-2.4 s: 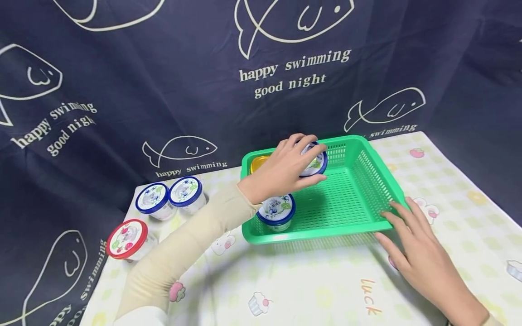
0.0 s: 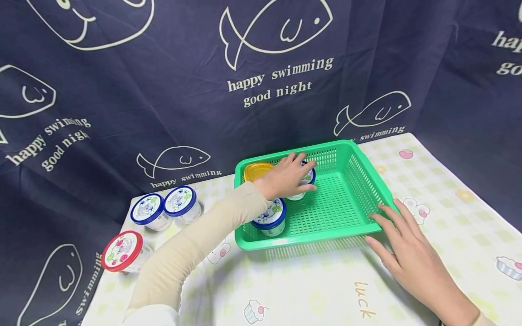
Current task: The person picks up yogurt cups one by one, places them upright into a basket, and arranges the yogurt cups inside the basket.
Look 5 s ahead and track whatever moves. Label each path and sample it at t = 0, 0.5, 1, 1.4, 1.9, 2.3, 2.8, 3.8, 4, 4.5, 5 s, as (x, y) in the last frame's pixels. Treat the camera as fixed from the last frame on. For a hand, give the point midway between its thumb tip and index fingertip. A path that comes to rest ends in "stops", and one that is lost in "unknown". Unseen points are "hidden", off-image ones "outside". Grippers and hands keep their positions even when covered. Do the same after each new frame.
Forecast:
left hand: (321, 176) (320, 178) (312, 171) (304, 173) (293, 176) (279, 177) (272, 179) (249, 187) (245, 188) (237, 191) (228, 193)

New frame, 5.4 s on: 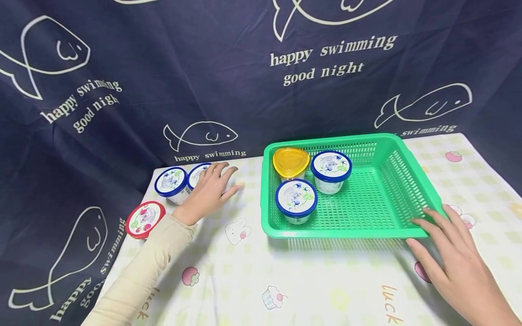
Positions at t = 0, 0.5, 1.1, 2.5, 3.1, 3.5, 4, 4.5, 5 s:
blue-lidded yogurt cup: (201, 179) (207, 179) (207, 179) (213, 176) (226, 168) (234, 168) (240, 166) (258, 169) (282, 171)
left hand: (243, 178) (230, 174) (225, 172) (231, 169) (245, 164) (253, 166) (261, 164) (280, 168) (302, 172)

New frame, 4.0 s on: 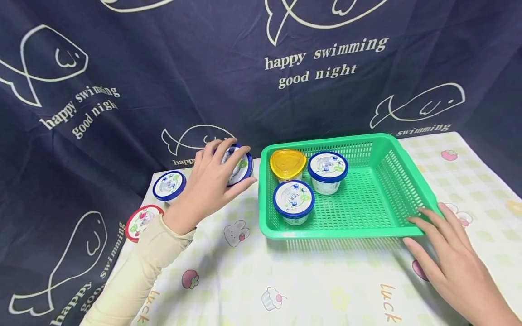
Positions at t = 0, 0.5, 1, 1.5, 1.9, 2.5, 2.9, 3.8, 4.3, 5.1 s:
blue-lidded yogurt cup: (236, 167) (252, 168) (272, 169) (293, 169) (318, 178) (336, 189) (341, 196) (345, 199) (347, 201) (340, 202)
left hand: (257, 165) (276, 168) (297, 172) (322, 173) (348, 188) (366, 204) (371, 210) (376, 210) (379, 212) (374, 211)

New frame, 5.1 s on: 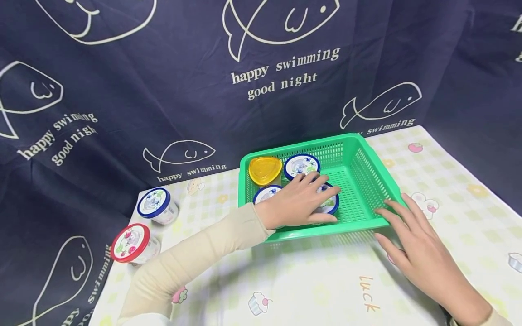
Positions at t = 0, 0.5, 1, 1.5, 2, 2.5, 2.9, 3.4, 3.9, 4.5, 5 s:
left hand: (344, 205) (330, 197) (299, 200) (265, 198) (233, 201) (208, 206) (188, 216) (171, 219) (153, 220) (146, 223) (148, 222)

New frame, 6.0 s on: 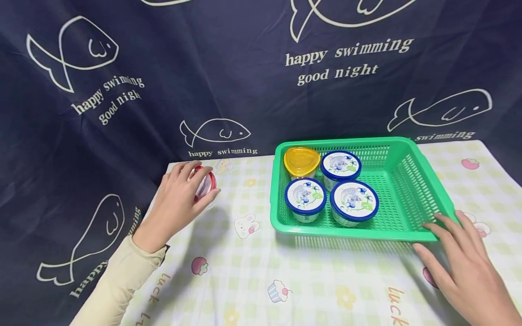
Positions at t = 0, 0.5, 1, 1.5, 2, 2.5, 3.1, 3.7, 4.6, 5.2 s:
red-lidded yogurt cup: (200, 184) (222, 168) (252, 153) (291, 143) (332, 136) (358, 141) (380, 143) (400, 145) (400, 166) (385, 175)
left hand: (220, 181) (241, 164) (272, 149) (314, 138) (357, 137) (386, 143) (410, 146) (432, 149) (440, 164) (423, 170)

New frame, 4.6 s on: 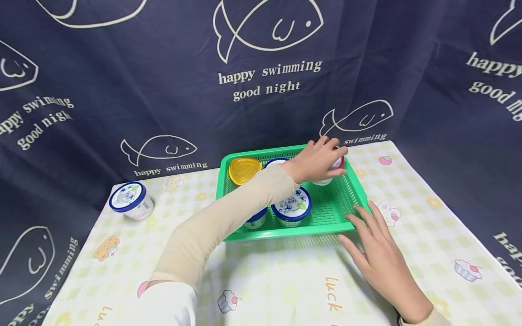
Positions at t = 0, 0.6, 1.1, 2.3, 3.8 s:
red-lidded yogurt cup: (328, 167) (319, 176) stops
left hand: (353, 163) (343, 169) (334, 167) (281, 157) (199, 174)

